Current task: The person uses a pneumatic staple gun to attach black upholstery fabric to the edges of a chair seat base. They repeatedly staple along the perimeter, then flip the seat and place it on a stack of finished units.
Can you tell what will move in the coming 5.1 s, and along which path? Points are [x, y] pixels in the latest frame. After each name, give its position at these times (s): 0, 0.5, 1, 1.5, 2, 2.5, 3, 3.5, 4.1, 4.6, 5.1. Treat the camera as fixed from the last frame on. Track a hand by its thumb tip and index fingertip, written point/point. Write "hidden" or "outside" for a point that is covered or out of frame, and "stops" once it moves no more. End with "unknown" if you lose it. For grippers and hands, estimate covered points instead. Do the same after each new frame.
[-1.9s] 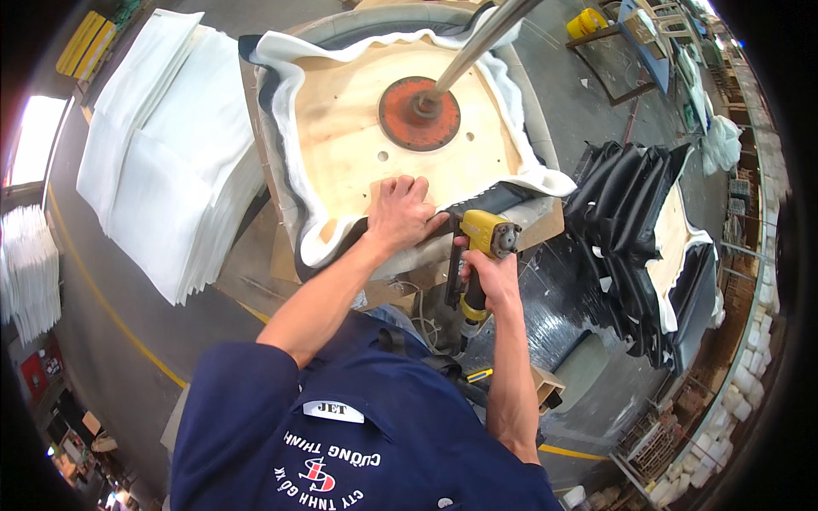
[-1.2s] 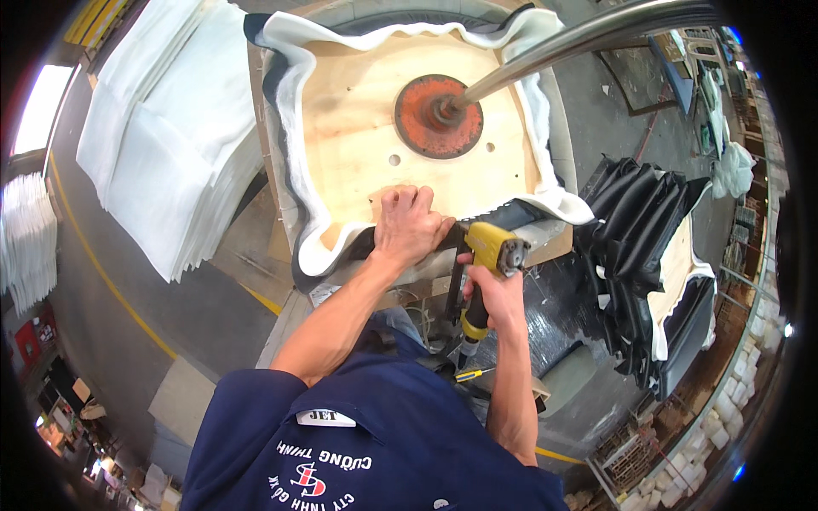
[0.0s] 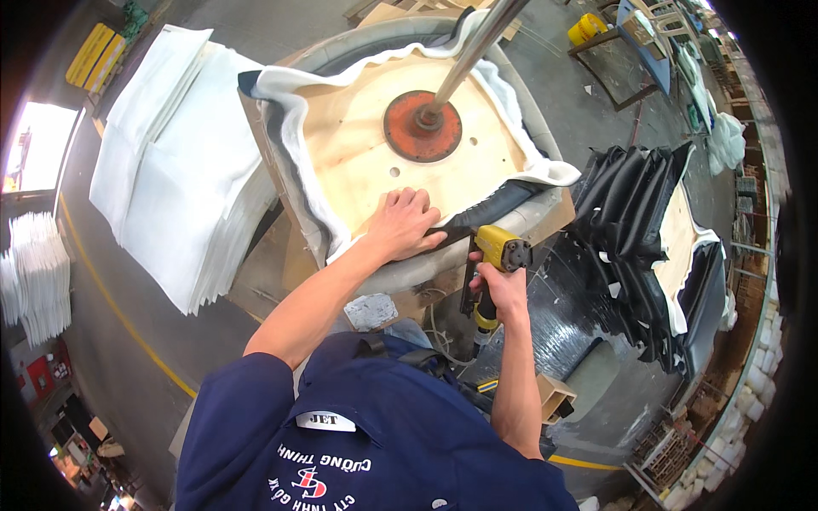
yellow pneumatic staple gun: [493, 268] [487, 259] [483, 256] [482, 256] [484, 258] [473, 258] [481, 258] [468, 259] [468, 260] [469, 263] [458, 258]
left hand: [443, 238]/[434, 219] [448, 232]/[434, 227] [450, 228]/[437, 230] [449, 229]/[437, 229] [443, 233]/[432, 216] [441, 232]/[433, 224] [437, 230]/[430, 219] [437, 235]/[433, 226] [438, 236]/[431, 189] stops
right hand: [479, 265]/[480, 245] [472, 264]/[469, 247] [468, 262]/[465, 243] [467, 263]/[466, 244] [470, 256]/[468, 242] [459, 259]/[455, 248] [465, 260]/[462, 246] [452, 263]/[454, 246] [452, 264]/[451, 248] [451, 265]/[450, 244] [442, 260]/[443, 247]

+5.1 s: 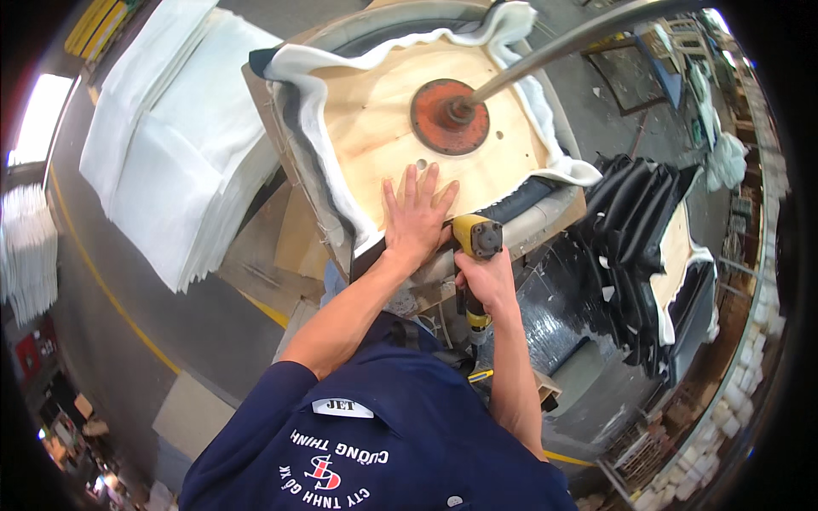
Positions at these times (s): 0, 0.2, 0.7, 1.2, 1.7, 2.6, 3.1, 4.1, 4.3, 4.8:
yellow pneumatic staple gun: [476, 255] [485, 260] [474, 255] [474, 326] [462, 349] [458, 330] [476, 295] [493, 258] [491, 258] [499, 269]
plywood chair seat with black upholstery: [428, 135] [434, 130] [432, 134] [442, 140] [453, 148] [450, 149] [448, 136] [445, 136] [443, 137] [459, 140]
grey padded swivel jig on board: [422, 148] [422, 148] [422, 148] [436, 150] [448, 156] [442, 156] [435, 145] [435, 145] [435, 145] [440, 149]
left hand: [452, 228]/[456, 185] [449, 231]/[453, 183] [442, 232]/[451, 188] [386, 226]/[387, 210] [418, 257]/[414, 245] [430, 241]/[428, 227] [463, 237]/[452, 216] [466, 228]/[461, 208] [465, 227]/[461, 209] [446, 229]/[432, 211]
right hand: [460, 256]/[460, 243] [467, 258]/[465, 241] [455, 261]/[457, 248] [457, 334]/[482, 300] [446, 358]/[476, 332] [438, 340]/[473, 310] [457, 308]/[488, 270] [477, 264]/[480, 247] [477, 260]/[481, 246] [488, 263]/[490, 251]

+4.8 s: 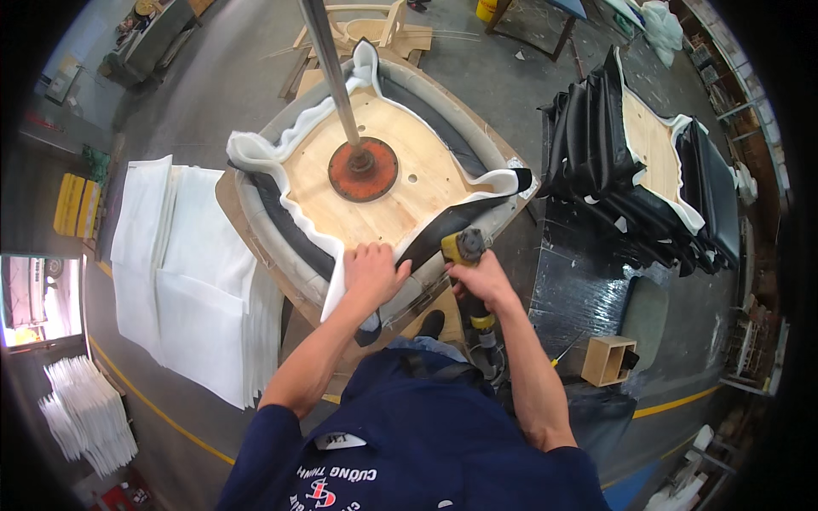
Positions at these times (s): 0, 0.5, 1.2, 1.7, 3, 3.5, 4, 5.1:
yellow pneumatic staple gun: [467, 268] [471, 269] [446, 268] [444, 257] [435, 264] [437, 259] [442, 268] [480, 256]
left hand: [407, 261]/[389, 253] [407, 264]/[387, 261] [409, 257]/[395, 259] [408, 261]/[396, 262] [224, 331]/[219, 333] [404, 264]/[391, 253] [404, 256]/[396, 256] [390, 264]/[395, 243]
right hand: [451, 269]/[451, 258] [456, 271]/[456, 256] [431, 275]/[429, 269] [428, 263]/[426, 260] [420, 270]/[417, 262] [418, 265]/[417, 261] [425, 274]/[420, 264] [463, 256]/[460, 253]

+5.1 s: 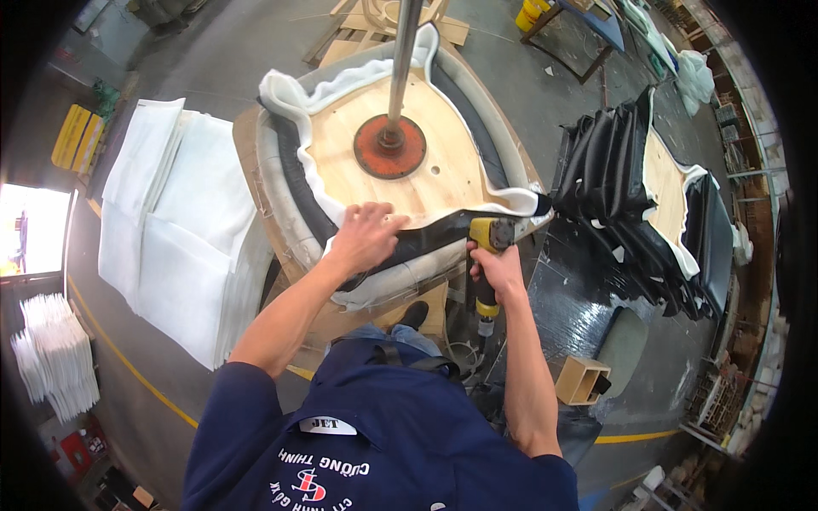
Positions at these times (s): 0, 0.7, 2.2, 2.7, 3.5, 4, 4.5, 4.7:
yellow pneumatic staple gun: [488, 253] [475, 244] [455, 244] [454, 241] [459, 236] [455, 239] stops
left hand: [396, 244]/[406, 224] [428, 273]/[453, 244] [434, 270]/[446, 249] [438, 268]/[440, 249] [419, 277]/[439, 249] [427, 274]/[441, 245] [430, 273]/[440, 247] [432, 273]/[436, 250]
right hand: [472, 250]/[469, 246] [462, 248]/[461, 239] [445, 244]/[444, 243] [441, 247]/[440, 242] [448, 240]/[448, 241] [443, 247]/[441, 241] stops

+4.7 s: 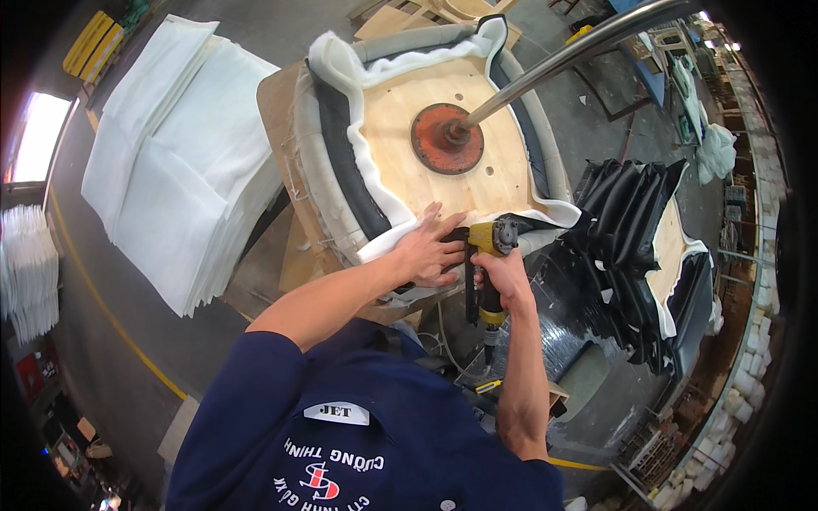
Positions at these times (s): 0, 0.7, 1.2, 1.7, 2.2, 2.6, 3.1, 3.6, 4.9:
yellow pneumatic staple gun: [491, 257] [487, 268] [476, 261] [488, 364] [469, 362] [491, 351] [503, 352] stops
plywood chair seat with black upholstery: [437, 157] [439, 155] [436, 158] [452, 164] [437, 149] [403, 135] [400, 132] [440, 150] [440, 146]
grey padded swivel jig on board: [422, 170] [422, 170] [422, 170] [438, 176] [431, 166] [406, 162] [402, 157] [431, 168] [429, 166]
left hand: [456, 278]/[462, 255] [437, 286]/[454, 256] [434, 285]/[449, 255] [358, 237]/[372, 233] [378, 265]/[380, 241] [322, 236]/[332, 206] [298, 212]/[304, 175] [318, 147]/[329, 132] [315, 132]/[327, 127]
right hand: [476, 257]/[473, 253] [471, 266]/[468, 256] [461, 261]/[458, 257] [473, 360]/[497, 337] [474, 355]/[486, 366] [482, 346]/[501, 357] [495, 326]/[516, 330] [508, 253]/[525, 246] [499, 255]/[507, 249]

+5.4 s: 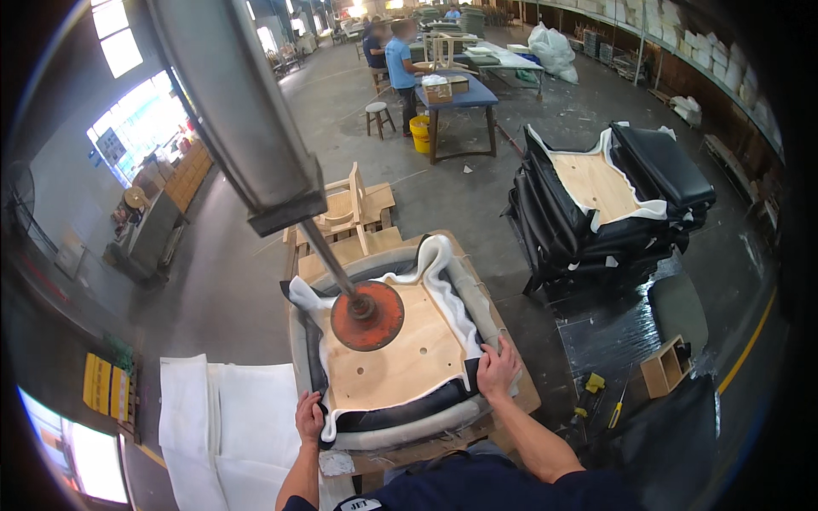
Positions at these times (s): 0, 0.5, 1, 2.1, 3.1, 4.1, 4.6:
left hand: [316, 405]/[320, 398] [319, 405]/[323, 398] [317, 405]/[320, 398] [256, 408]/[274, 426] [275, 452]/[291, 442] [301, 441]/[313, 426] [272, 446]/[289, 424]
right hand: [486, 357]/[486, 347] [489, 354]/[488, 344] [489, 354]/[488, 345] [532, 325]/[511, 348] [523, 336]/[517, 340] [494, 343]/[494, 333] [483, 340]/[487, 324]

